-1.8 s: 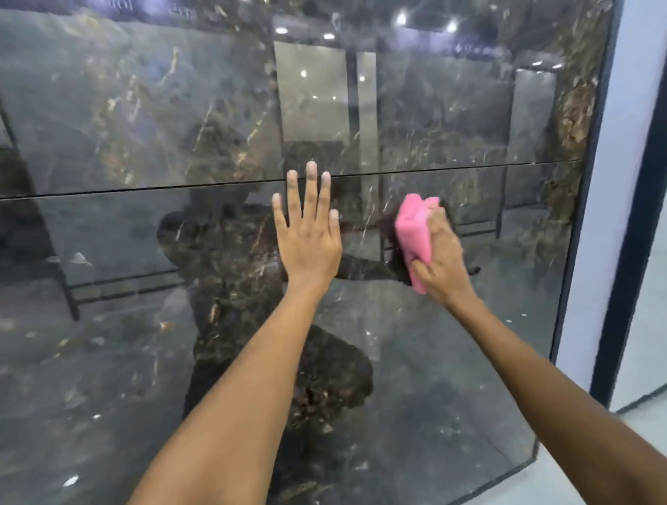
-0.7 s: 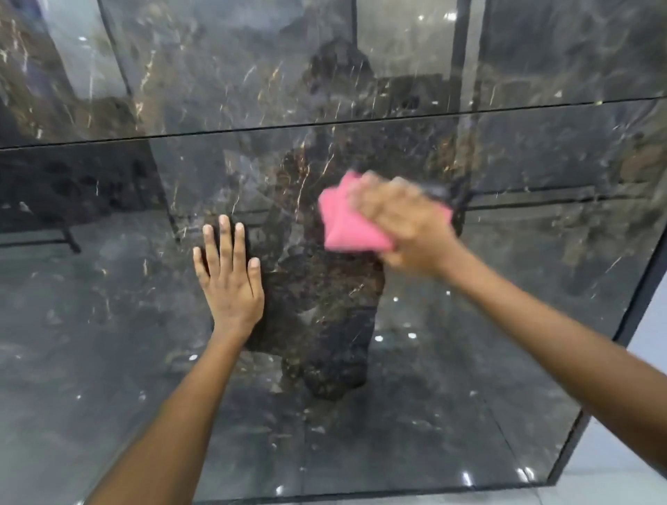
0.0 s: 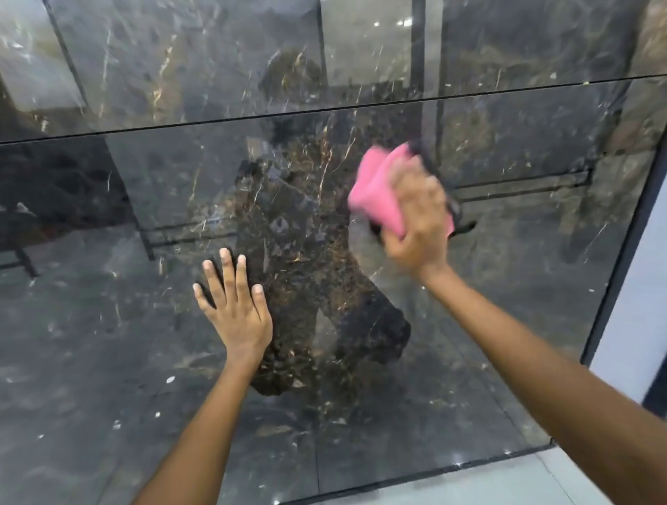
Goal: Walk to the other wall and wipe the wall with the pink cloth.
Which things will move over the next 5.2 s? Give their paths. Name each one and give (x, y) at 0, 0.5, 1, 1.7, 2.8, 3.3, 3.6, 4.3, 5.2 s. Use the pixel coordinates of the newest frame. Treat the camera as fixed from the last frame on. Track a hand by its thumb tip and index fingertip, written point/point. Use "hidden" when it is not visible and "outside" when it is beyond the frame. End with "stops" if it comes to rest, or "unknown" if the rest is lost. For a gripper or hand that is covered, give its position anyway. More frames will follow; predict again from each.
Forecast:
pink cloth: (394, 193) (354, 184) (408, 248) (327, 370) (382, 420) (337, 464) (385, 409) (392, 485) (501, 238)
left hand: (252, 282)/(231, 251) (245, 291)/(230, 262) (251, 325)/(230, 300) (252, 328)/(234, 302) (278, 396)/(262, 375) (282, 410)/(267, 391) (283, 410)/(269, 392) (289, 421)/(274, 402) (335, 252)/(312, 225)
right hand: (391, 216)/(401, 168) (352, 222)/(334, 186) (411, 265)/(403, 229) (337, 382)/(308, 366) (386, 423)/(355, 412) (356, 462)/(328, 460) (384, 416)/(367, 396) (402, 484)/(379, 484) (487, 246)/(522, 213)

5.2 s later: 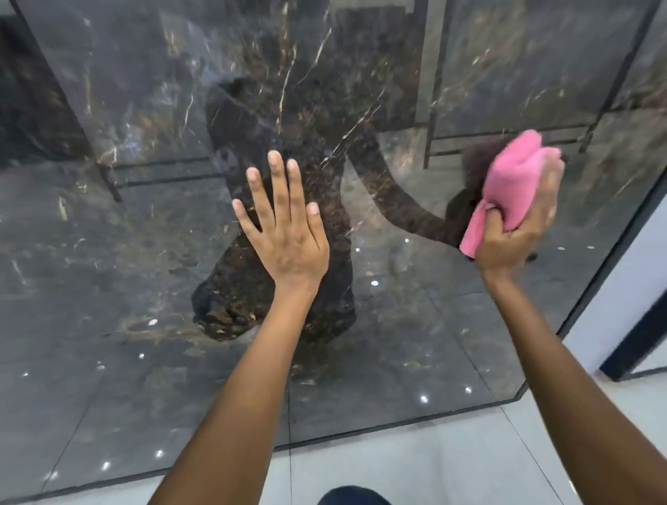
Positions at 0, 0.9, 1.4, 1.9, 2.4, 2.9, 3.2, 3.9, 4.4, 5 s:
pink cloth: (509, 192) (612, 71) outside (645, 144) (659, 71) outside (460, 229) (530, 193) (628, 136) (649, 150)
left hand: (303, 200)/(271, 163) (358, 77)/(350, 2) (433, 88)/(441, 20) (431, 96)/(442, 29) (430, 107)/(439, 41) (425, 110)/(437, 39) (400, 169)/(394, 113) (393, 195)/(389, 149) stops
right hand: (489, 201)/(539, 161) (627, 73)/outside (624, 16)/outside (597, 142)/(661, 111) (637, 90)/outside outside (461, 237)/(441, 199) (541, 203)/(588, 148) (607, 155)/outside (619, 164)/outside

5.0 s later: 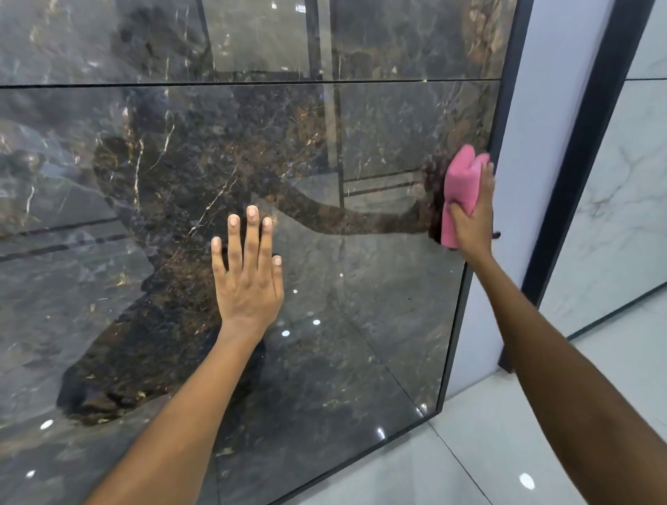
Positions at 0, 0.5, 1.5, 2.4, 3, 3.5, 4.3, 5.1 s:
pink cloth: (462, 193) (385, 260) (351, 375) (437, 340) (425, 359) (370, 335) (374, 394) (440, 375)
left hand: (270, 252)/(255, 215) (272, 283)/(254, 247) (295, 330)/(271, 304) (296, 336)/(278, 313) (298, 339)/(282, 315) (299, 339)/(284, 314) (297, 383)/(286, 357) (300, 382)/(287, 362)
right hand: (447, 204)/(481, 167) (399, 269)/(421, 228) (357, 365)/(330, 349) (427, 347)/(449, 323) (410, 359)/(422, 354) (360, 360)/(376, 323) (391, 384)/(374, 361) (429, 379)/(442, 372)

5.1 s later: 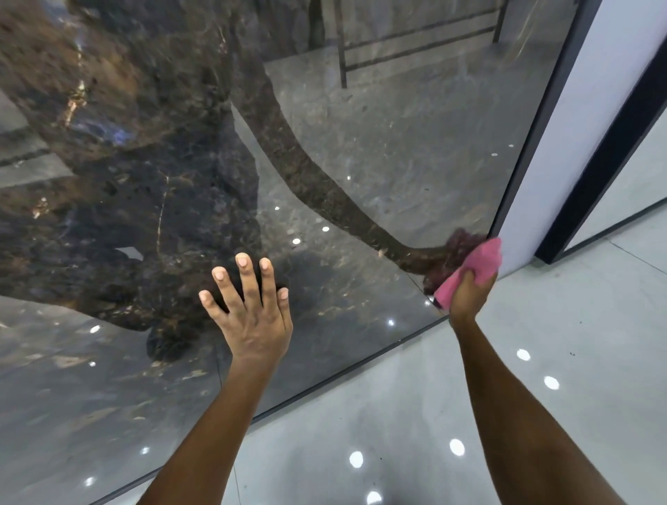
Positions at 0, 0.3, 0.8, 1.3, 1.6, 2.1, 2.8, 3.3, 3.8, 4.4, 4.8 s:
pink cloth: (471, 270) (384, 312) (329, 337) (341, 369) (441, 264) (457, 302) (385, 306) (309, 337) (274, 345) (370, 354) (328, 365)
left hand: (280, 289)/(252, 263) (281, 291)/(253, 264) (279, 294)/(258, 265) (285, 312)/(266, 287) (291, 313)/(274, 290) (294, 315)/(278, 292) (290, 316)/(280, 292) (205, 351)/(171, 336) (206, 359)/(172, 343) (209, 360)/(176, 345) (213, 369)/(186, 343)
right hand: (457, 276)/(474, 266) (368, 325)/(402, 293) (320, 343)/(334, 306) (361, 371)/(323, 357) (428, 283)/(455, 261) (447, 297)/(452, 290) (360, 333)/(389, 305) (310, 341)/(279, 336) (287, 353)/(256, 354) (359, 344)/(367, 341) (321, 359)/(324, 360)

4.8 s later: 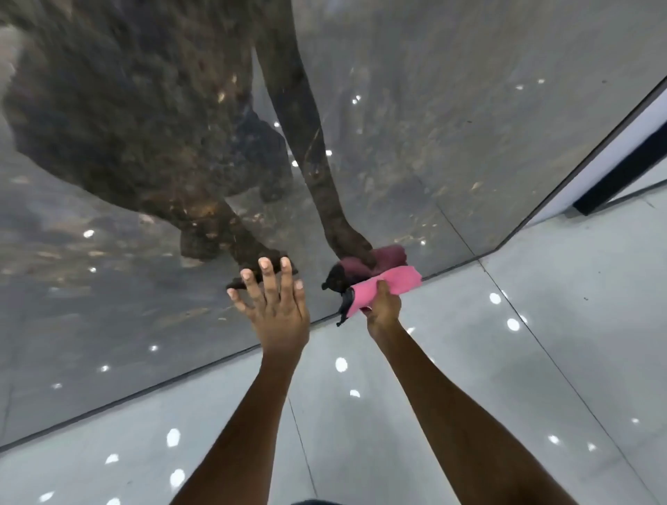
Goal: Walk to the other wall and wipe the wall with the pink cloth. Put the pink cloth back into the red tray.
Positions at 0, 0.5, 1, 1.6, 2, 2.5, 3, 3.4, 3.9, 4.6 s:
pink cloth: (380, 288) (400, 294) hidden hidden hidden hidden hidden hidden hidden hidden
left hand: (295, 282)/(278, 255) (275, 311)/(290, 289) unknown
right hand: (376, 283)/(374, 284) (386, 282)/(396, 301) unknown

